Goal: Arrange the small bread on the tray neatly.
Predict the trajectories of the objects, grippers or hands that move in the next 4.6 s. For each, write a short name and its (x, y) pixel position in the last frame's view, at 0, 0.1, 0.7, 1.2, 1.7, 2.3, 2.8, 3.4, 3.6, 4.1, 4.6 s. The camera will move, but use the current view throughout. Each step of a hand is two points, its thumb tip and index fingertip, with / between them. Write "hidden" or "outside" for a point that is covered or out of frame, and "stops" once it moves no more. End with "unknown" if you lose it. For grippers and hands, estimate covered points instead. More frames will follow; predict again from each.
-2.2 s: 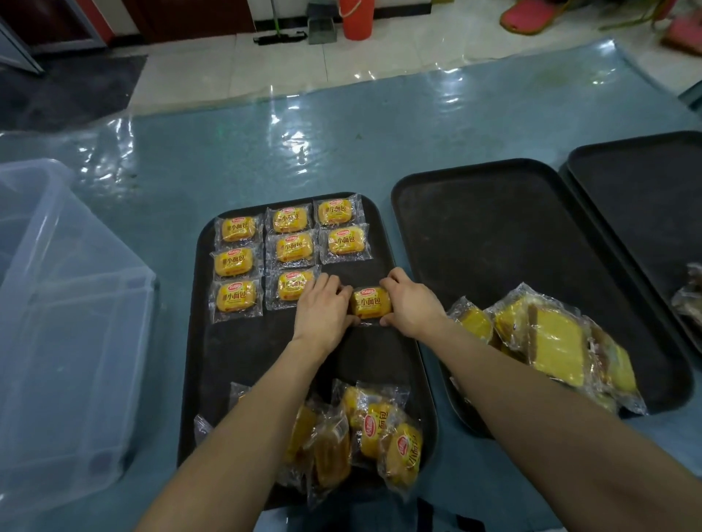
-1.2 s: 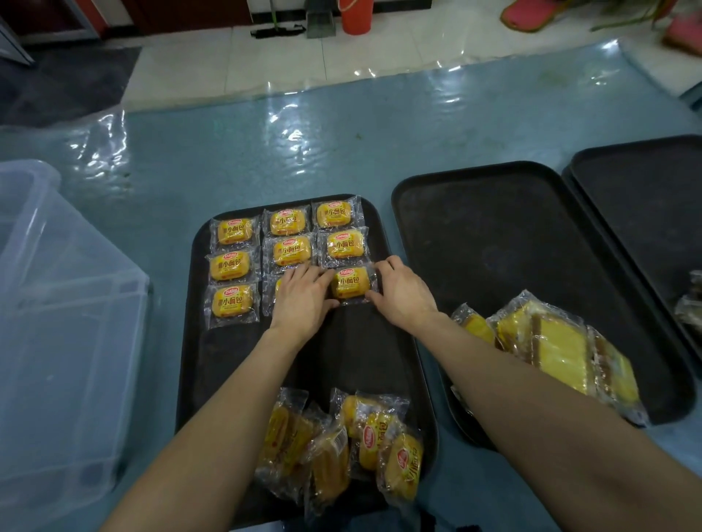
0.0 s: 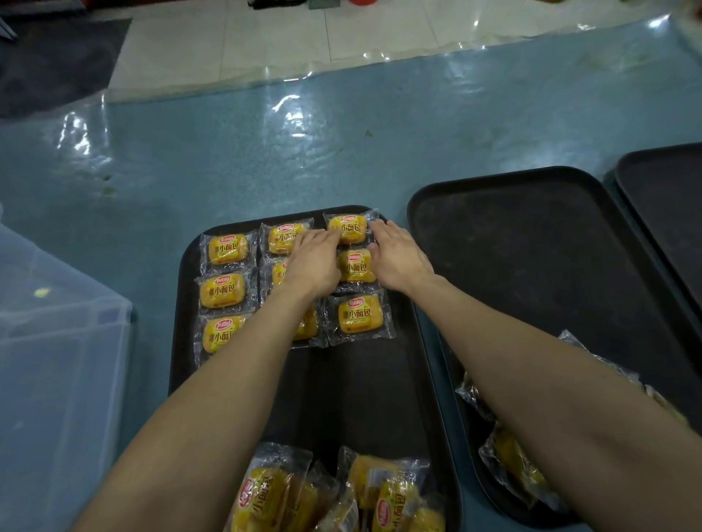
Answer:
wrapped small yellow bread: (428, 520) (428, 520) (428, 520) (428, 520) (428, 520) (428, 520) (411, 512) (396, 439) (384, 425) (373, 405) (365, 389)
left hand: (325, 266)/(338, 223) (329, 262)/(341, 221) (329, 257)/(347, 220) (317, 283)/(339, 250) (352, 336)/(350, 286) (360, 360)/(349, 337) (398, 477)/(392, 432) (364, 473)/(352, 435) (354, 476)/(339, 450) (362, 432)/(359, 368) (359, 416)/(341, 361)
right hand: (374, 241)/(374, 221) (371, 243)/(369, 221) (381, 255)/(376, 227) (387, 289)/(378, 263) (395, 318)/(388, 300) (415, 383)/(408, 363) (427, 467)/(416, 470) (431, 426)/(431, 432) (421, 415)/(430, 407) (388, 432)/(399, 374) (384, 416)/(387, 367)

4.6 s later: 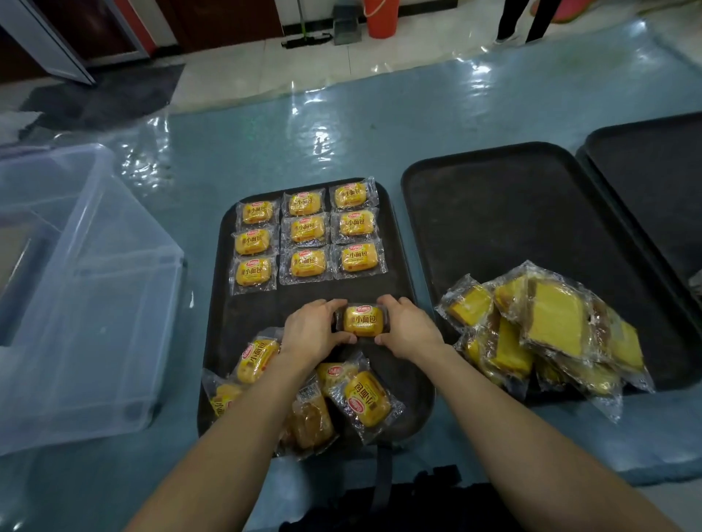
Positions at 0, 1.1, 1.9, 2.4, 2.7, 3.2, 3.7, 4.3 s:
wrapped small yellow bread: (363, 319) (367, 292) stops
wrapped small yellow bread: (257, 360) hidden (262, 358) (286, 322) (287, 322) (286, 316) (305, 301) (304, 302)
left hand: (357, 335)/(343, 294) (302, 293)/(291, 288) (253, 352)/(261, 332) (299, 347)/(288, 303) (286, 336)/(289, 301) (283, 336)/(277, 297) (298, 320)/(294, 285) (238, 330)/(243, 352)
right hand: (378, 337)/(381, 300) (358, 309)/(361, 310) (272, 350)/(301, 310) (322, 312)/(325, 310) (310, 332)/(323, 310) (311, 331)/(306, 299) (332, 310)/(324, 287) (279, 348)/(292, 354)

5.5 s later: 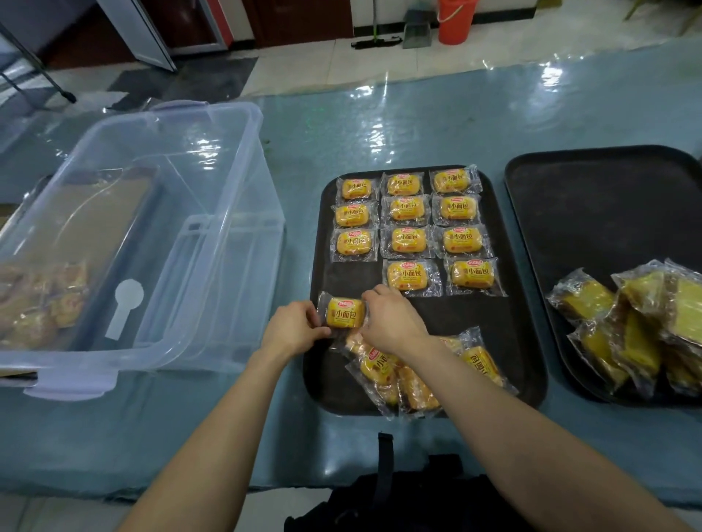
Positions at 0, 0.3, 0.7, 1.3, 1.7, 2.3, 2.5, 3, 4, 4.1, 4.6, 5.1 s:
wrapped small yellow bread: (344, 313) (344, 313) (347, 287) (351, 273) stops
wrapped small yellow bread: (356, 343) (356, 343) (356, 343) (356, 343) (366, 333) (350, 319) (348, 321) (350, 327) (350, 309) stops
wrapped small yellow bread: (378, 363) (378, 363) (378, 363) (378, 363) (378, 363) (378, 363) (378, 363) (378, 363) (378, 363) (378, 363) (398, 366) (396, 360)
left hand: (329, 333)/(313, 325) (331, 333)/(331, 292) (331, 299)/(329, 264) (333, 286)/(320, 269) (356, 354)/(348, 327) (329, 324)/(333, 321) (323, 311)/(324, 344) (334, 346)/(321, 320) (347, 316)/(338, 309) (361, 326)/(349, 333) (390, 385)/(376, 370) (361, 364)/(371, 355)
right hand: (366, 324)/(366, 298) (349, 320)/(364, 298) (353, 297)/(367, 274) (361, 282)/(373, 281) (364, 351)/(389, 315) (372, 323)/(373, 311) (364, 305)/(372, 315) (367, 347)/(372, 302) (400, 314)/(395, 302) (412, 327)/(402, 304) (424, 381)/(419, 333) (406, 378)/(412, 331)

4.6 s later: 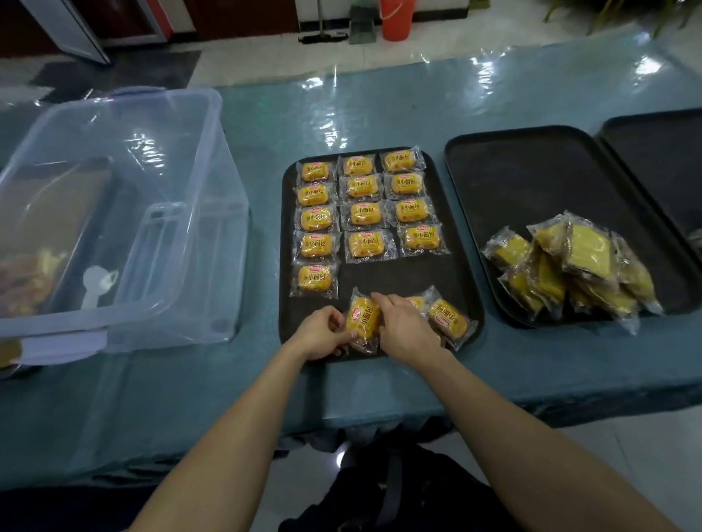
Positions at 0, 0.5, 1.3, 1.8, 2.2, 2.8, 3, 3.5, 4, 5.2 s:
wrapped small yellow bread: (363, 318) (360, 316) (317, 315) stops
wrapped small yellow bread: (414, 305) (414, 305) (414, 305) (414, 305) (414, 305) (414, 305) (414, 305) (414, 305) (414, 305) (374, 322)
left hand: (357, 337)/(345, 326) (331, 324)/(339, 315) (306, 338)/(303, 296) (311, 334)/(302, 296) (319, 301)/(308, 272) (334, 289)/(325, 261) (321, 280)/(320, 260) (301, 260)/(298, 252) (287, 281)/(295, 269) (341, 329)/(347, 287)
right hand: (386, 329)/(379, 290) (371, 328)/(373, 290) (341, 318)/(338, 304) (332, 316)/(338, 281) (360, 301)/(363, 278) (343, 323)/(352, 281) (346, 298)/(350, 273) (333, 262)/(333, 241) (341, 270)/(341, 258) (385, 331)/(379, 298)

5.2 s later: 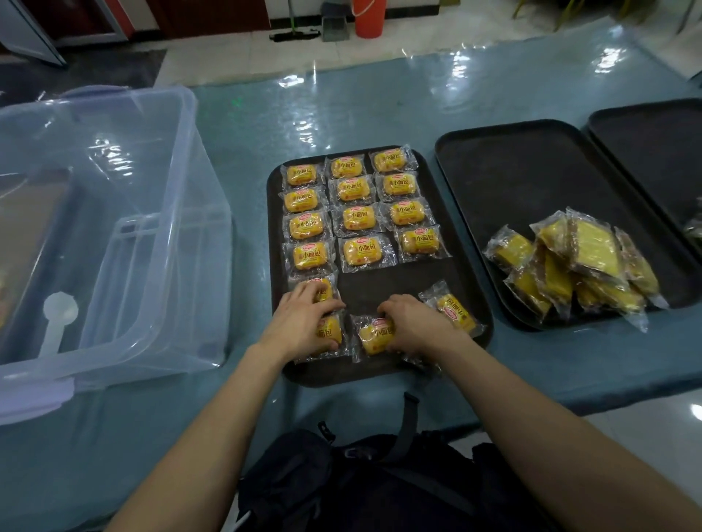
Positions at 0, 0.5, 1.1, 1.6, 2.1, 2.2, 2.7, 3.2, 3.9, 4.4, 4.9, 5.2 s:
wrapped small yellow bread: (377, 335) (385, 303) (385, 293) (388, 292) (384, 292) (384, 292) (374, 281) stops
wrapped small yellow bread: (447, 348) (447, 348) (447, 348) (447, 348) (447, 348) (447, 348) (447, 348) (447, 348) (472, 336) (463, 345) (440, 343) (425, 351)
left hand: (342, 345)/(345, 298) (363, 319)/(354, 285) (373, 318)/(362, 286) (379, 318)/(362, 294) (373, 314)/(359, 282) (371, 314)/(356, 281) (363, 301)/(347, 270) (402, 302)/(386, 304) (424, 361)/(426, 300) (421, 341)/(433, 324) (401, 329)/(409, 327) (410, 310)/(412, 296)
right hand: (389, 343)/(380, 308) (396, 306)/(385, 285) (386, 311)/(387, 278) (385, 313)/(390, 287) (395, 316)/(393, 276) (393, 315)/(393, 277) (387, 301)/(387, 267) (448, 280)/(447, 264) (456, 360)/(460, 326) (468, 328)/(462, 307) (448, 322)/(445, 317) (434, 327)/(430, 326)

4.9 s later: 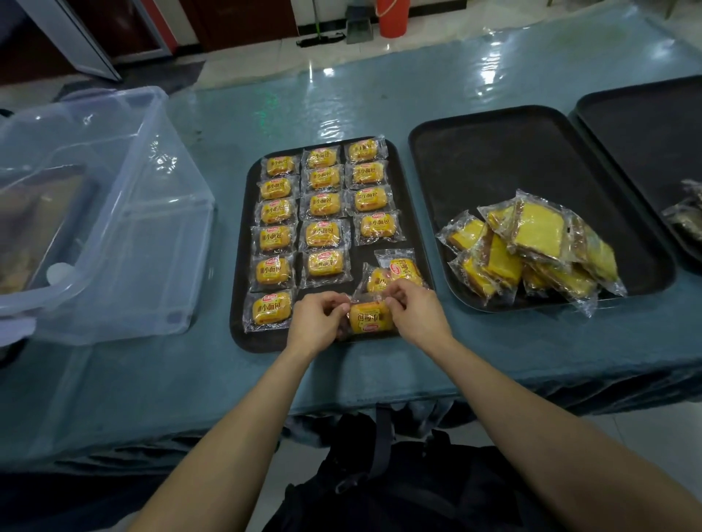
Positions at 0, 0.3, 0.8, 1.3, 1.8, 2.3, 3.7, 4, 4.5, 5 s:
wrapped small yellow bread: (370, 316) (352, 322) (363, 333) (354, 320) (341, 314) (323, 304) hidden hidden (318, 298) (318, 298)
wrapped small yellow bread: (404, 272) (404, 272) (404, 272) (404, 272) (404, 272) (404, 272) (397, 273) (417, 258) (409, 277) (395, 268)
wrapped small yellow bread: (378, 281) (378, 281) (378, 281) (378, 281) (378, 281) (378, 281) (378, 281) (397, 287) (402, 304) (399, 305)
left hand: (344, 305)/(350, 303) (348, 285)/(353, 273) (367, 310)/(357, 294) (362, 344)/(352, 305) (328, 332)/(323, 299) (316, 321)/(306, 292) (353, 283)/(354, 273) (372, 281)/(373, 283) (388, 303)/(391, 287) (377, 262)/(376, 240)
right hand: (389, 300)/(386, 295) (372, 303)/(370, 303) (367, 321)/(384, 305) (372, 313)/(387, 312) (358, 323)/(352, 296) (337, 315)/(332, 286) (391, 299)/(397, 261) (396, 266)/(428, 244) (419, 273)/(420, 241) (424, 260)/(433, 257)

